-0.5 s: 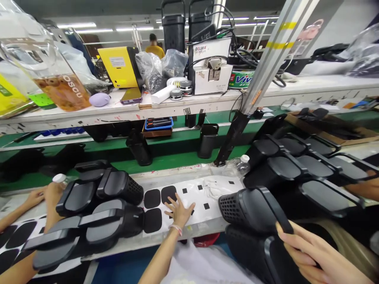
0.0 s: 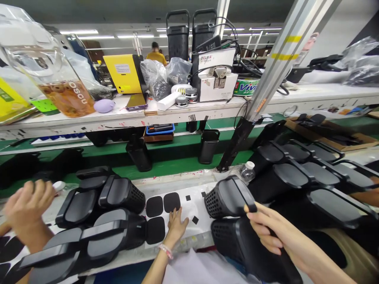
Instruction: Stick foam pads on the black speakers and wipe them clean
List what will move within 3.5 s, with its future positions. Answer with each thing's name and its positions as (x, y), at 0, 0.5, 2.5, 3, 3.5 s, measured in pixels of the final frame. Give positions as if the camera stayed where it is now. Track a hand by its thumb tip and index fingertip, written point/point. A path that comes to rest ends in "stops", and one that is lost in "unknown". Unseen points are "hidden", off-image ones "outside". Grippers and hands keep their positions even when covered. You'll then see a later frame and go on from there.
second pair of black speakers: (240, 221) (198, 193) (283, 186) (281, 186) (278, 192)
left hand: (186, 219)/(180, 208) (181, 198)/(181, 190) (283, 170)/(276, 168) (283, 177)/(274, 169) (266, 178)/(261, 180)
right hand: (245, 212)/(245, 213) (194, 182)/(195, 181) unknown

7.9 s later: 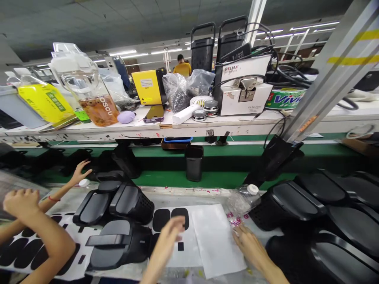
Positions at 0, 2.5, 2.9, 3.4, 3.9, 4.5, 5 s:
single black speaker: (194, 163) (183, 216) (169, 219) (167, 238) (157, 255) (155, 253) (153, 252)
white backing sheet with foam pads: (204, 238) (213, 241) (213, 229) (208, 234) stops
left hand: (179, 226)/(181, 222) (188, 233)/(159, 207) (177, 230)/(145, 215) (171, 248)/(141, 236) (162, 264)/(127, 259) (159, 263)/(123, 260) (159, 261)/(122, 259)
right hand: (235, 230)/(231, 231) (195, 272)/(190, 252) (237, 242)/(235, 232) (187, 219)/(186, 210) (184, 213)/(186, 210) (183, 217)/(180, 210) (181, 217)/(179, 216)

